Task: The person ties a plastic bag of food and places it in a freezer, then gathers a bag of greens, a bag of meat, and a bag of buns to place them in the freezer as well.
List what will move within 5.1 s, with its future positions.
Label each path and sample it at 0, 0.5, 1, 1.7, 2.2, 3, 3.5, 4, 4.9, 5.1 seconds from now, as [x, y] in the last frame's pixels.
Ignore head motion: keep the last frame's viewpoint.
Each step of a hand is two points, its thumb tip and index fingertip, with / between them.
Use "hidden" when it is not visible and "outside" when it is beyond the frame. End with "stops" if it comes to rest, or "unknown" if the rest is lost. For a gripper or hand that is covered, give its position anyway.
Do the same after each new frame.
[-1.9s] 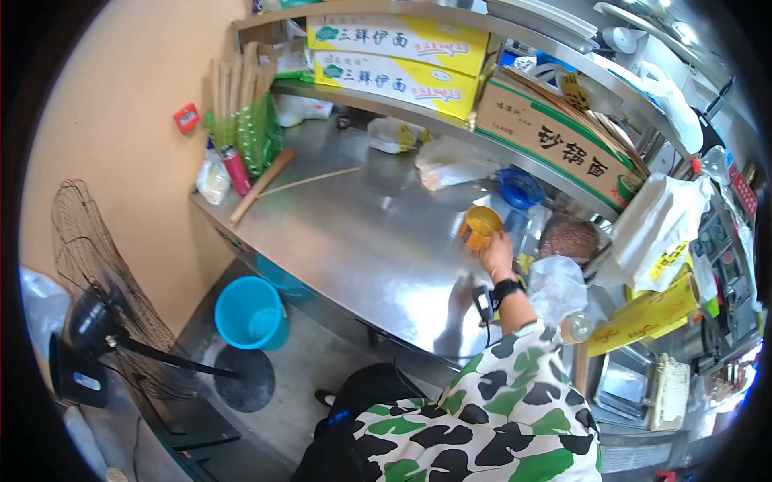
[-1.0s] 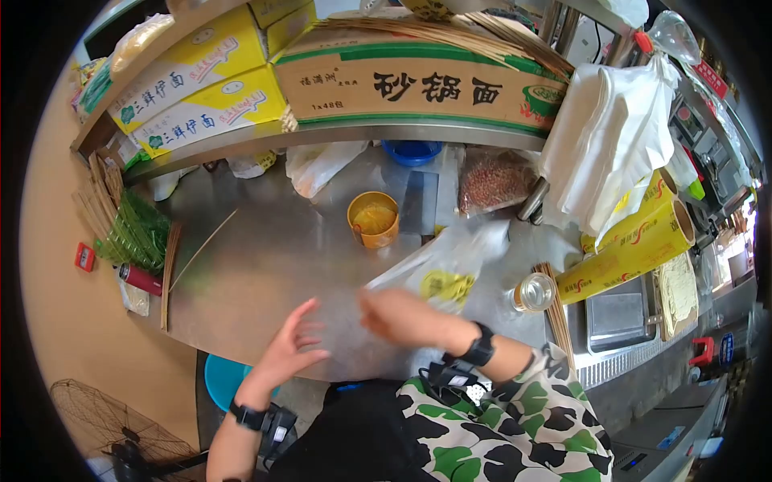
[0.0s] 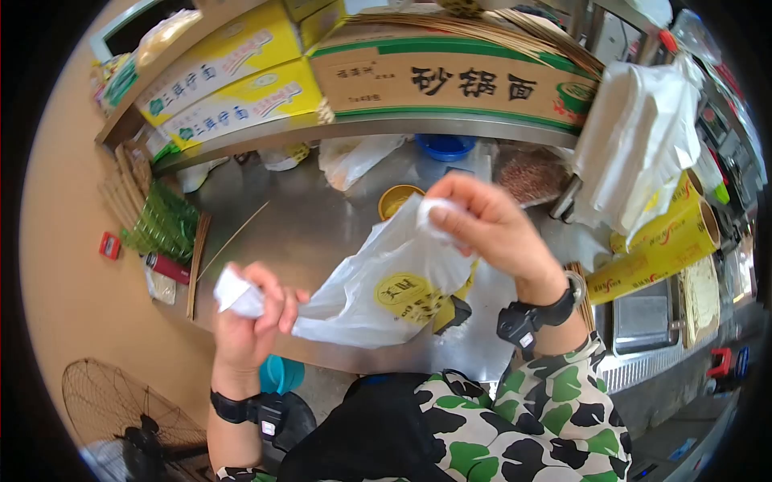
white plastic bag with yellow logo: [388, 287] [391, 294] [367, 327] [361, 330] [367, 354] [342, 376] [342, 370] [475, 470] [392, 409] [405, 382]
steel freezer door: hidden hidden hidden hidden hidden hidden [359, 404] [412, 395] [407, 435] [399, 428]
left hand: [229, 274]/[276, 292] [357, 327]/[348, 288] [334, 328]/[343, 324] [298, 349]/[300, 338] [358, 342]/[363, 335] [325, 365]/[317, 364] [337, 399]/[332, 382] [361, 379]/[352, 370] outside outside/[390, 476]
right hand: [434, 216]/[431, 217] [316, 351]/[312, 332] [333, 299]/[322, 296] [416, 297]/[408, 295] [338, 333]/[340, 329] [353, 344]/[345, 343] [372, 382]/[366, 372] [481, 477]/[483, 467] [396, 417]/[399, 409] [414, 378]/[421, 374]

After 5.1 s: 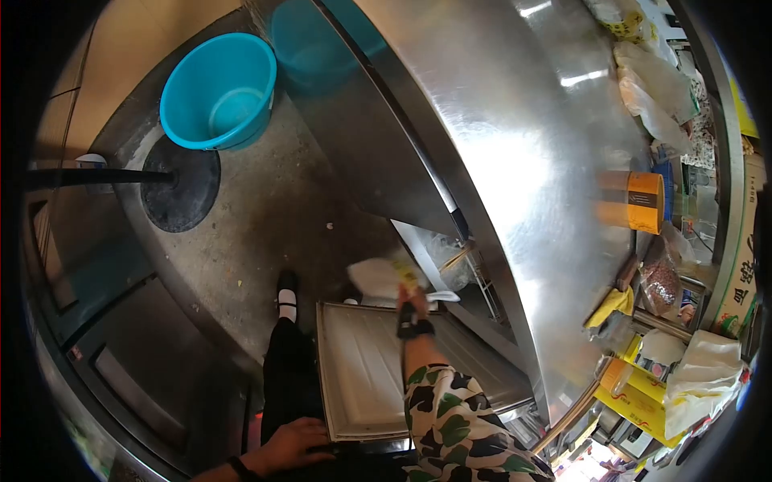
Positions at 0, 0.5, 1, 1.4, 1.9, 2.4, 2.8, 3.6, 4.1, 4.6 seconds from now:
steel freezer door: [392, 371] [382, 379] [438, 379] hidden hidden hidden hidden hidden hidden hidden
left hand: [333, 458]/[337, 439] [346, 432]/[345, 412] [260, 450]/[265, 427] outside outside outside outside unknown
right hand: [401, 287]/[409, 286] [361, 343]/[352, 321] [412, 403]/[400, 382] [310, 350]/[315, 330] [120, 453]/[118, 441] [110, 458]/[110, 454] [107, 448]/[108, 445] unknown

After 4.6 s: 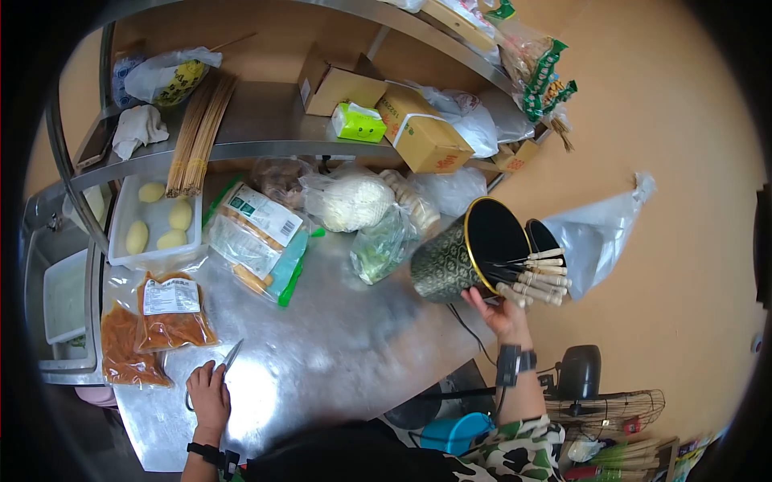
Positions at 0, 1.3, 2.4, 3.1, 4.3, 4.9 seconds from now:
metal scissors: [223, 368] [211, 356] [200, 364] stops
clear bag of greens: [381, 247] [380, 261] [331, 343] [314, 361] stops
green and white packet of dough sticks: [259, 239] [259, 239] [259, 239] [254, 240] [267, 228] [261, 289]
left hand: [223, 388]/[219, 368] [208, 372]/[205, 355] [205, 380]/[201, 363] [231, 268]/[233, 272] [252, 258]/[253, 232] [253, 325]/[271, 307]
right hand: [497, 283]/[485, 279] [391, 266]/[393, 258] [365, 310]/[378, 323] [336, 362]/[346, 362] stops

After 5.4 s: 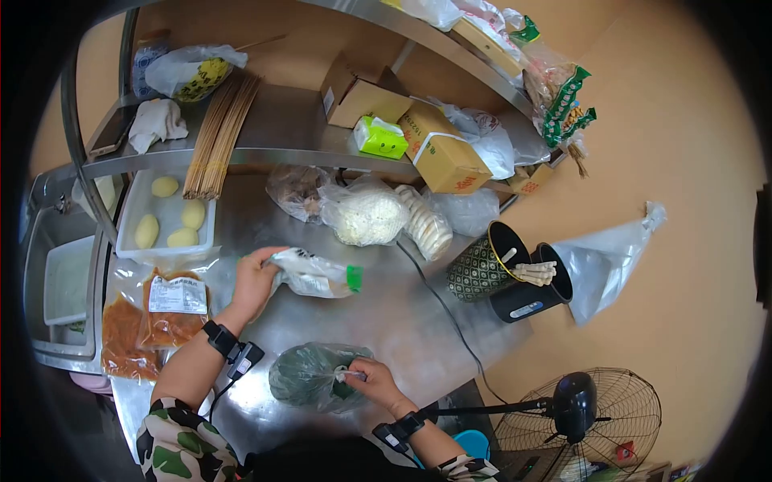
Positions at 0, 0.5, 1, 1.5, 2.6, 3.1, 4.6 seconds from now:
green and white packet of dough sticks: [314, 274] [389, 289] [377, 301] stops
clear bag of brown food: [297, 192] [297, 192] [297, 192] [297, 192] [297, 192] [295, 201] [272, 290]
left hand: [281, 268]/[290, 253] [336, 327]/[343, 296] [225, 408]/[215, 385] [206, 380]/[206, 371] [205, 376]/[206, 365] [205, 374]/[205, 360] [264, 318]/[255, 286]
right hand: [345, 378]/[352, 377] [346, 378]/[354, 376] [344, 376]/[352, 378] [345, 375]/[353, 376] [338, 278]/[341, 267] [299, 177]/[307, 171] [379, 194]/[375, 197]

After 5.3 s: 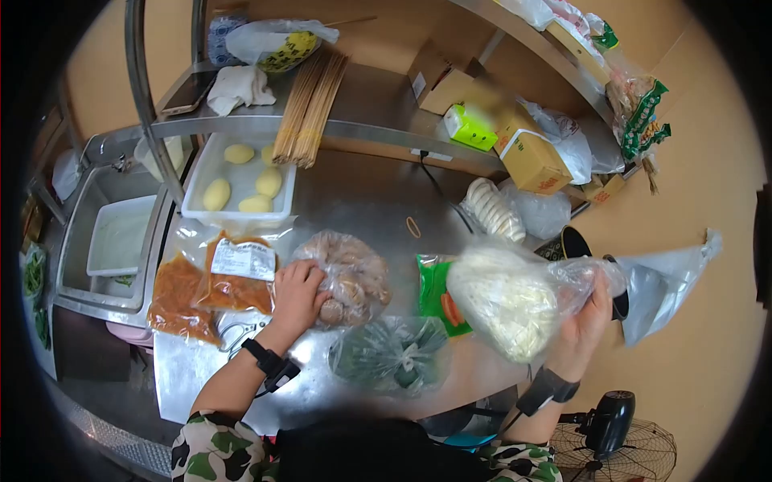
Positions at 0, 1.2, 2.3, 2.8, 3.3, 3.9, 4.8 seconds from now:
clear bag of round white food: [507, 299] [249, 447] [256, 435] [257, 448] [253, 444] [247, 438] [325, 476]
left hand: [331, 297]/[324, 276] [247, 449]/[229, 426] [221, 445]/[206, 422] [195, 430]/[199, 402] outside/[245, 454] outside [277, 466]/[245, 432]
right hand: [597, 274]/[594, 268] [249, 439]/[249, 432] [293, 458]/[283, 450] [287, 425]/[289, 424] [314, 364]/[314, 361] [323, 358]/[306, 362] [329, 474]/[311, 478]

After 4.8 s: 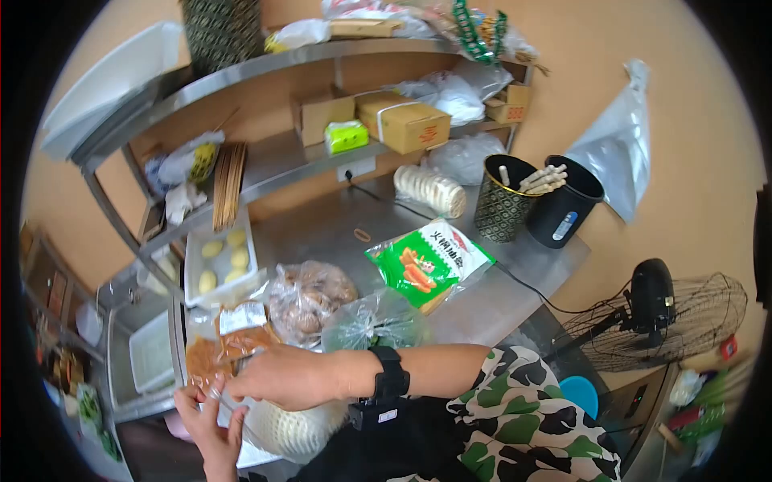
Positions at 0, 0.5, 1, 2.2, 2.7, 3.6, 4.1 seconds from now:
clear bag of round white food: [293, 424] [304, 412] [305, 407] [274, 392] [280, 396] [285, 409] [287, 407]
left hand: [249, 414]/[214, 377] [253, 388]/[268, 392] [244, 386]/[254, 387] [241, 391]/[241, 382] [240, 388]/[242, 386] [255, 392]/[254, 388] [255, 387]/[248, 384]
right hand: [265, 396]/[247, 395] [262, 382]/[248, 370] [263, 388]/[260, 378] [246, 371]/[256, 380] [250, 380]/[251, 374] [257, 397]/[253, 388] [262, 381]/[257, 382]

